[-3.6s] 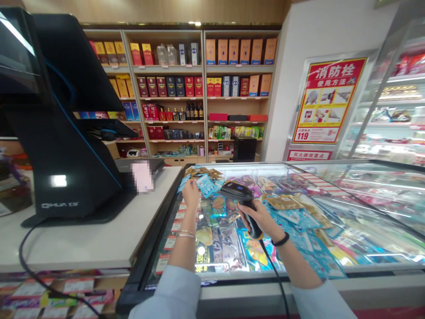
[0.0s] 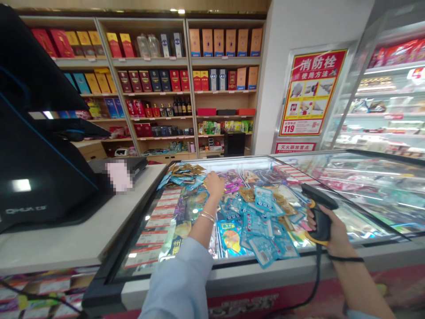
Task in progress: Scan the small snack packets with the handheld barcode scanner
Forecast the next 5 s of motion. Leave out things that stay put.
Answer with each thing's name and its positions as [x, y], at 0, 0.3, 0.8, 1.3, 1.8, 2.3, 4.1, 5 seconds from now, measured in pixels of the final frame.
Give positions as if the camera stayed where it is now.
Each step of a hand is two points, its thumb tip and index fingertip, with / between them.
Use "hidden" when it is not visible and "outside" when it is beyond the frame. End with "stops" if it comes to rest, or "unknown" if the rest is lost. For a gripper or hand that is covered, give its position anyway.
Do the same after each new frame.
black and yellow barcode scanner: [321, 210] [320, 209] [279, 193] [212, 192] [212, 196] [211, 198] [269, 180] [304, 203]
gold snack packet: hidden hidden hidden [179, 181] [182, 181] hidden [200, 169] [252, 191]
left hand: [219, 179]/[214, 175] [203, 182]/[200, 184] [204, 183]/[201, 182] [182, 184]/[176, 185] [178, 183]/[173, 186] unknown
right hand: [315, 207]/[312, 210] [315, 205]/[312, 209] [274, 190]/[267, 190] [206, 192]/[210, 198] [207, 196]/[208, 200] [206, 199]/[209, 204] [264, 178]/[260, 181] [300, 199]/[293, 200]

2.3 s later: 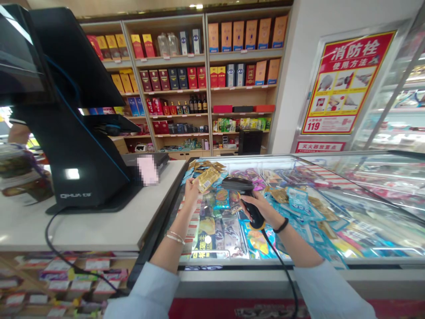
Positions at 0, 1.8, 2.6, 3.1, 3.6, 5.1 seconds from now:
black and yellow barcode scanner: [246, 196] [316, 180] [352, 209] [355, 209] [262, 190] [256, 193]
gold snack packet: hidden [236, 165] [287, 191] [286, 193] hidden hidden
right hand: [241, 196]/[243, 201] [311, 177]/[303, 180] [347, 203]/[337, 204] [349, 203]/[337, 203] [257, 190]/[256, 196] [249, 196]/[252, 199]

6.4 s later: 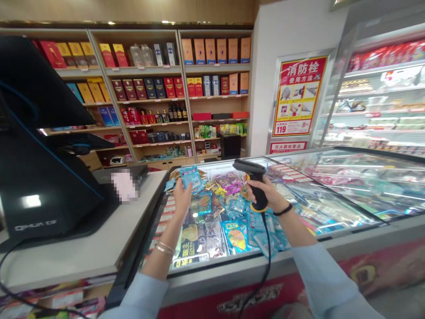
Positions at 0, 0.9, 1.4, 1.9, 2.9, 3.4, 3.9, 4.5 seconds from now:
black and yellow barcode scanner: [255, 180] [298, 200] [299, 202] [295, 200] [221, 202] [222, 200] [224, 198] [230, 195]
blue snack packet: [190, 176] [250, 195] stops
left hand: [195, 181]/[192, 178] [250, 197]/[248, 193] [257, 199]/[254, 193] [244, 184]/[241, 177] [179, 191]/[177, 187] [176, 187]/[179, 188] [175, 183]/[171, 178] [165, 179]/[166, 178]
right hand: [247, 183]/[246, 183] [295, 198]/[291, 201] [296, 199]/[291, 202] [292, 195]/[286, 197] [216, 200]/[218, 206] [218, 199]/[218, 203] [221, 198]/[220, 201] [226, 196]/[229, 204]

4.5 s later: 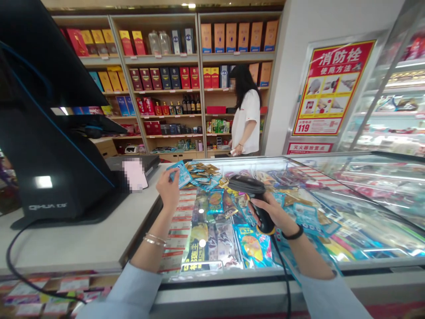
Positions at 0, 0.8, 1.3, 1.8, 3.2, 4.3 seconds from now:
black and yellow barcode scanner: [255, 198] [252, 201] [253, 201] [254, 202] [334, 215] [340, 214]
blue snack packet: [179, 174] [181, 175] [183, 175] [186, 177] [262, 187] [269, 196]
left hand: [177, 171]/[179, 170] [179, 172]/[181, 171] [181, 173]/[183, 172] [184, 174]/[185, 173] [259, 187]/[261, 179] [254, 174]/[253, 176]
right hand: [250, 199]/[252, 208] [248, 203]/[252, 212] [250, 204]/[248, 208] [251, 205]/[250, 209] [331, 212]/[320, 211] [337, 209]/[321, 209]

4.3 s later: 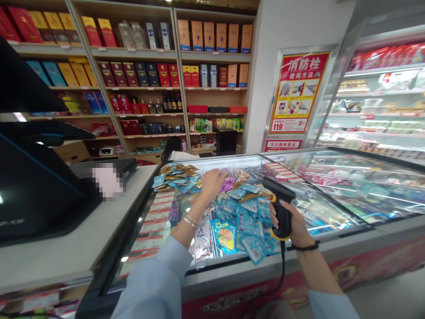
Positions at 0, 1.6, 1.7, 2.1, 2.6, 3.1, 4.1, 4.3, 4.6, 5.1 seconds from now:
black and yellow barcode scanner: [282, 204] [233, 195] [232, 198] [228, 198] [229, 198] [245, 197] [217, 194] [216, 195] stops
pile of gold and blue snack packets: [178, 178] [187, 192] [187, 193] [175, 195] stops
gold snack packet: hidden hidden hidden hidden hidden hidden hidden hidden [157, 194] [150, 175]
left hand: [224, 175]/[225, 176] [189, 179]/[189, 177] [189, 179]/[189, 178] [191, 193]/[195, 182] [210, 215]/[211, 204] [241, 225]/[233, 200] [175, 205]/[176, 199] [169, 205]/[174, 201] [173, 199]/[177, 201] [146, 183]/[146, 189]
right hand: [279, 201]/[271, 201] [227, 196]/[228, 202] [226, 196]/[227, 201] [223, 196]/[223, 200] [226, 197]/[224, 200] [241, 196]/[240, 200] [211, 194]/[212, 198] [211, 196]/[211, 199] stops

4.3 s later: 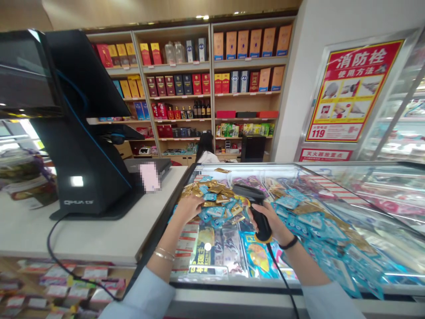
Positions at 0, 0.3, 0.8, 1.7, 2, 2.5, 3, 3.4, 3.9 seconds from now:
black and yellow barcode scanner: [256, 206] [254, 209] [256, 208] [253, 210] [253, 202] [240, 204] [243, 206] [243, 204] [388, 214]
gold snack packet: hidden [191, 194] [187, 175] [196, 192] [194, 187] [198, 190] [200, 192] [204, 192] [293, 181]
left hand: [201, 207]/[205, 204] [205, 202]/[208, 204] [184, 183]/[183, 188] [197, 194]/[193, 187] [196, 191]/[183, 181] [202, 193]/[199, 186] [203, 195]/[200, 187] [207, 196]/[205, 190] [293, 184]/[287, 174]
right hand: [251, 205]/[249, 208] [249, 207]/[247, 210] [252, 207]/[250, 210] [249, 208]/[248, 212] [246, 203]/[244, 206] [236, 213]/[242, 220] [240, 216]/[249, 222] [240, 211]/[245, 214] [377, 214]/[368, 216]

